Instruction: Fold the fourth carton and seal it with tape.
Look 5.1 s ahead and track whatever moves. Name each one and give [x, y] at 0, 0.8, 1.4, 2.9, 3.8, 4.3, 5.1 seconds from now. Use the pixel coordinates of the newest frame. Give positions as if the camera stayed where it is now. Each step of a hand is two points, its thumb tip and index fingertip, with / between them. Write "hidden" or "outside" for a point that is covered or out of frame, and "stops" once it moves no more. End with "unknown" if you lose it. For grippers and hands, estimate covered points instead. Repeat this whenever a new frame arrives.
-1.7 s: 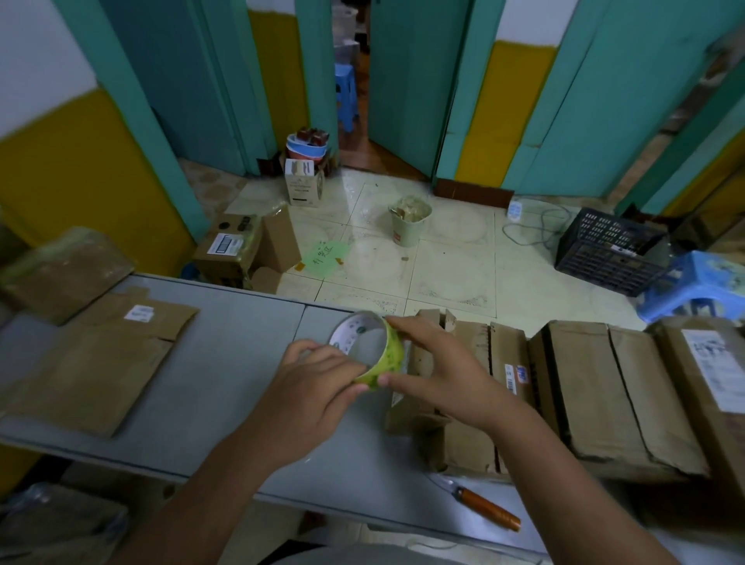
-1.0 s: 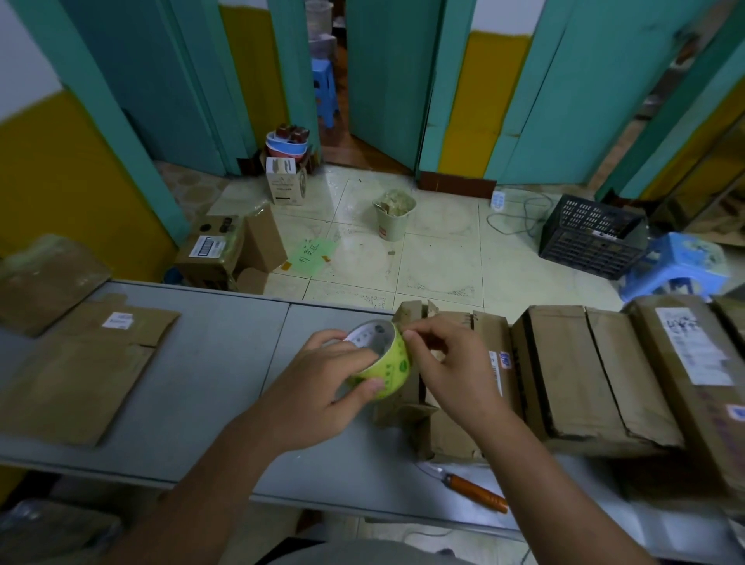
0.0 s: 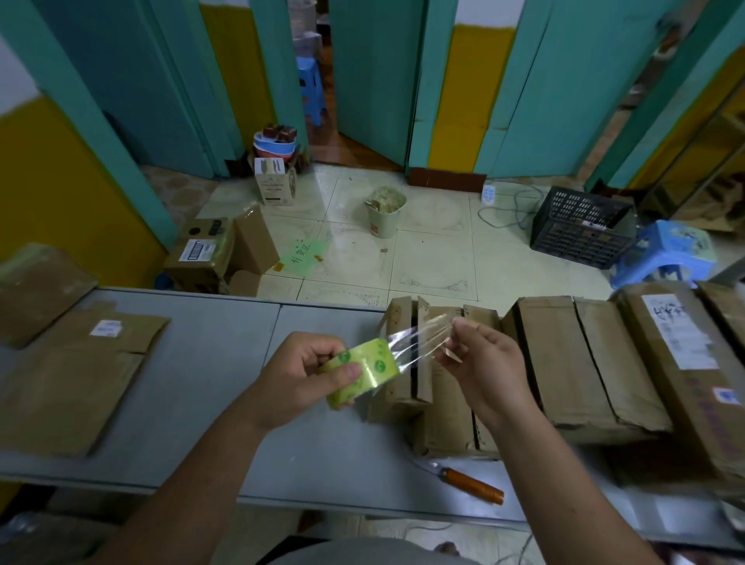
yellow-green tape roll: [360, 372] [335, 313] [307, 339] [264, 431] [261, 417] [265, 406] [263, 398]
small narrow patterned carton: [403, 361] [403, 361] [377, 349] [356, 401] [358, 412] [358, 404] [353, 402]
left hand: [360, 365]/[351, 381] [373, 324]/[386, 283] [348, 335]/[351, 325] [321, 413]/[312, 393] [324, 402]/[309, 419] [324, 395]/[308, 410] [317, 394]/[301, 405]
right hand: [457, 326]/[441, 328] [456, 385]/[445, 377] [445, 363]/[436, 360] [424, 387]/[415, 393] [431, 422]/[425, 423] [429, 419]/[422, 418] [404, 412]/[410, 428]

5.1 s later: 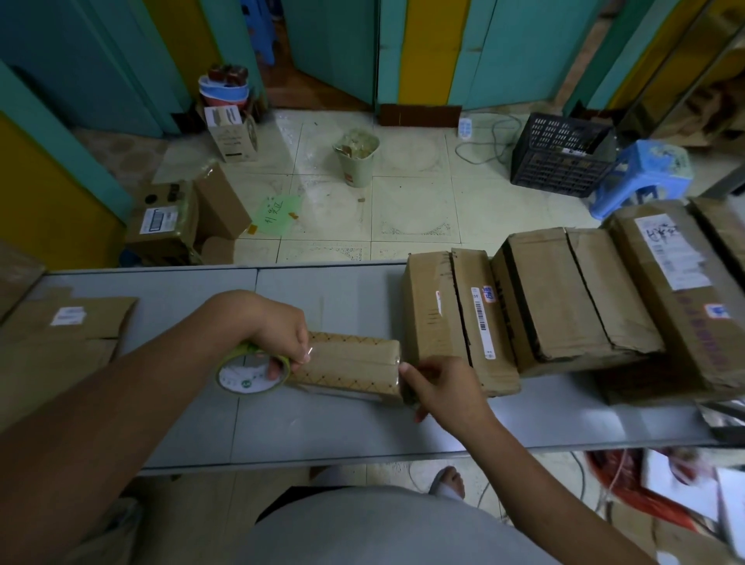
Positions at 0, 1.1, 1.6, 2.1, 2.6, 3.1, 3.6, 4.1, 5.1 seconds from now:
yellow-green tape roll: [251, 369] [251, 382] [264, 382] [246, 372] [242, 377] [258, 385] [279, 387] [267, 395] [306, 401]
small narrow patterned carton: [347, 365] [325, 350] [343, 349] [338, 347] [340, 347] [342, 347] [340, 328] [340, 324] [352, 318]
left hand: [309, 358]/[293, 372] [293, 345]/[289, 359] [293, 352]/[286, 344] [281, 344]/[260, 342] [283, 348]/[266, 350] [281, 356]/[278, 361] [294, 357]/[285, 369] [292, 350]/[265, 385] [325, 368]/[306, 326]
right hand: [400, 365]/[408, 379] [356, 367]/[332, 314] [371, 372]/[350, 318] [369, 368]/[353, 314] [367, 371]/[355, 314] [372, 369]/[353, 314] [378, 331]/[342, 289] [374, 327]/[339, 287] [390, 318]/[355, 261]

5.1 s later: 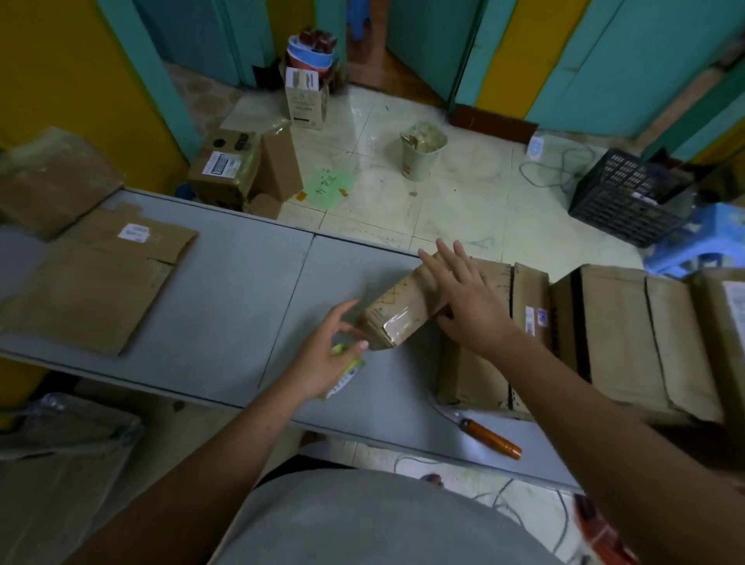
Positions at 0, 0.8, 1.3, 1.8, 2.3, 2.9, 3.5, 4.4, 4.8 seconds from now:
yellow-green tape roll: [340, 372] [337, 369] [329, 368] [326, 369] [320, 366] [300, 354] [299, 358] [298, 360] [297, 367]
small narrow patterned carton: [405, 305] [415, 297] [414, 296] [414, 297] [415, 297] [399, 282] [402, 286] [399, 286] [406, 273]
curved knife with orange handle: [482, 433] [467, 429] [426, 392] [385, 357] [385, 351] [373, 332] [375, 343] [375, 385] [394, 397]
left hand: [365, 346]/[357, 300] [359, 341]/[358, 307] [360, 342]/[353, 305] [359, 345]/[362, 304] [356, 345]/[369, 289] [342, 332]/[362, 273] [340, 336]/[360, 278] [341, 347]/[363, 279] [344, 357]/[363, 285]
right hand: [441, 315]/[425, 250] [471, 456]/[466, 439] [432, 416]/[424, 391] [385, 367]/[383, 354] [387, 358]/[389, 331] [373, 335]/[370, 334] [373, 346]/[382, 367] [385, 386]/[377, 369] [360, 315]/[366, 294]

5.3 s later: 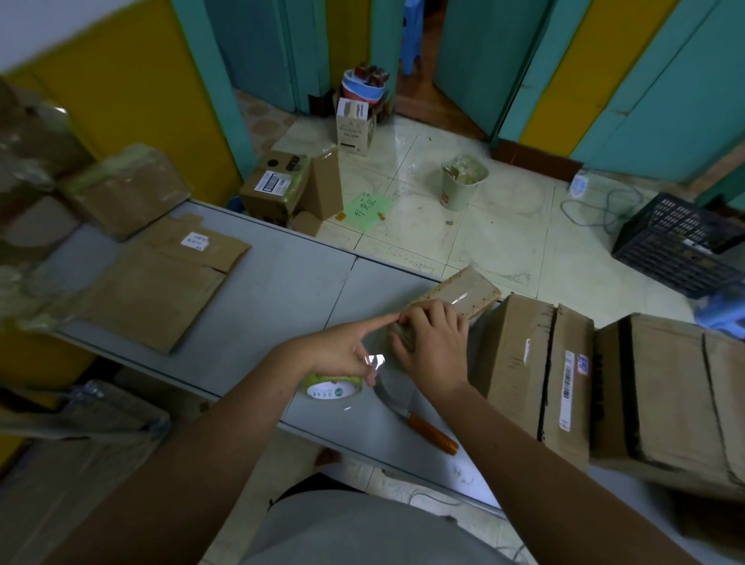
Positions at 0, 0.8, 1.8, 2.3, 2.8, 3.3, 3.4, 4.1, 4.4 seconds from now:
yellow-green tape roll: [333, 384] [382, 405] [436, 394] [464, 387] [473, 380] [429, 368] [429, 368] [389, 383] [389, 382]
small narrow patterned carton: [452, 303] [477, 331] [512, 339] stops
left hand: [378, 382]/[402, 312] [429, 401]/[441, 327] [483, 383]/[498, 305] [491, 392]/[488, 346] [492, 376]/[480, 393] [466, 381]/[452, 354] [464, 381]/[456, 357] [431, 371]/[423, 378] [433, 371]/[426, 380]
right hand: [399, 333]/[410, 324] [466, 387]/[468, 369] [478, 367]/[478, 370] [511, 375]/[510, 381] [529, 365]/[529, 368] [519, 380]/[515, 391] [517, 379]/[512, 387] [489, 373]/[482, 376] [487, 373]/[483, 376]

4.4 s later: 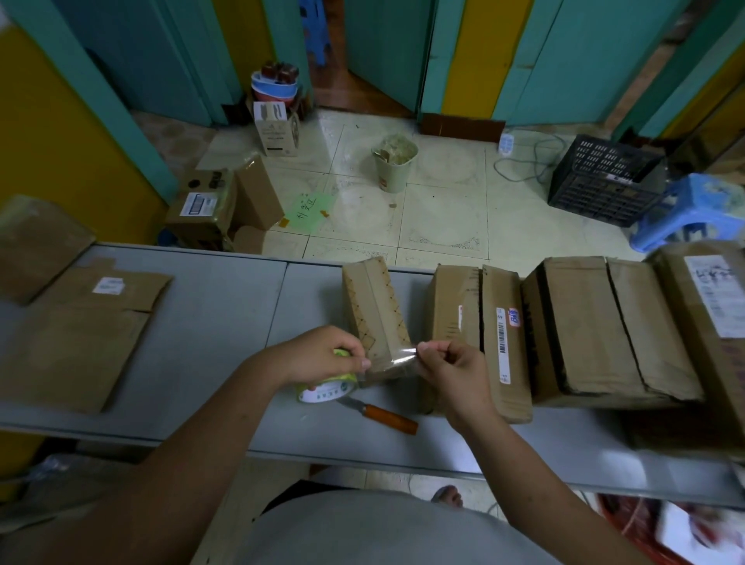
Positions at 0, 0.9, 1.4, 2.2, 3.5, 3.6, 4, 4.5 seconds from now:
yellow-green tape roll: [327, 383] [320, 393] [348, 389] [339, 400] [331, 386] [330, 387] [324, 390] [320, 392]
small narrow patterned carton: [376, 317] [364, 320] [359, 309] [348, 310] [372, 312] stops
curved knife with orange handle: [382, 416] [382, 416] [382, 416] [382, 416] [448, 442] [453, 425] [390, 373] [368, 361]
left hand: [369, 361]/[364, 371] [360, 367]/[355, 375] [381, 351]/[377, 364] [369, 360]/[365, 367] [365, 361]/[367, 304] [368, 360]/[368, 303] [360, 360]/[364, 303] [347, 362]/[366, 305]
right hand: [421, 349]/[418, 353] [400, 349]/[405, 362] [398, 324]/[412, 325] [374, 337]/[371, 300] [459, 456]/[454, 472] [462, 434]/[445, 450] [396, 377]/[395, 405] [375, 360]/[377, 383]

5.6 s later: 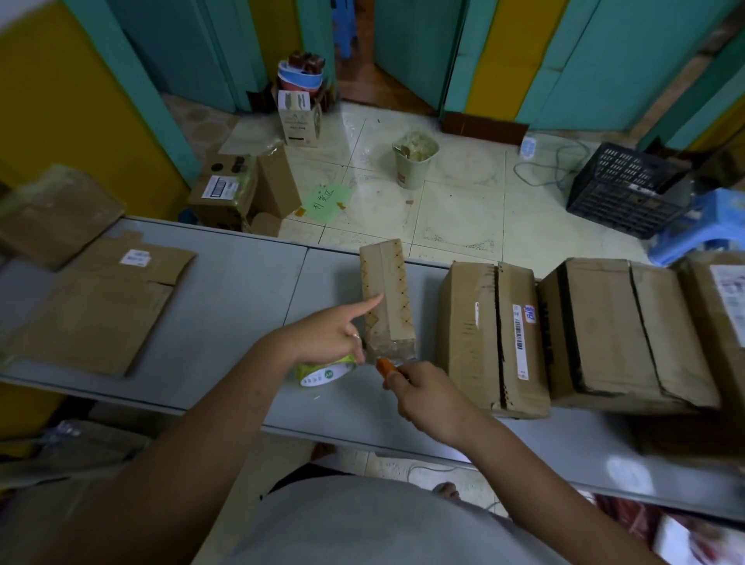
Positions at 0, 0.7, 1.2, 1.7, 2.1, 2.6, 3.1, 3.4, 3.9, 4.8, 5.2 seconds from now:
yellow-green tape roll: [325, 369] [323, 371] [319, 372] [322, 371] [323, 371] [293, 349] [267, 337] [267, 335] [271, 344] stops
small narrow patterned carton: [388, 301] [393, 304] [392, 307] [392, 304] [384, 297] [388, 298] [389, 299] [387, 298] [392, 299] [402, 304] [400, 302]
curved knife with orange handle: [383, 366] [381, 373] [378, 392] [378, 390] [384, 391] stops
left hand: [362, 349]/[383, 292] [364, 355]/[390, 296] [358, 354]/[387, 296] [361, 352]/[388, 296] [365, 361]/[382, 293] [315, 348]/[331, 300] [300, 349]/[304, 301] [297, 350]/[316, 319] [362, 340]/[362, 328] [369, 344]/[369, 338] [366, 339]/[374, 319]
right hand: [387, 364]/[390, 395] [380, 369]/[391, 402] [380, 393]/[397, 415] [389, 406]/[381, 389] [392, 345]/[385, 312] [397, 344]/[390, 312] [398, 345]/[391, 314] [396, 345]/[389, 314] [398, 345]/[392, 316] [413, 367]/[420, 344] [413, 356]/[412, 329]

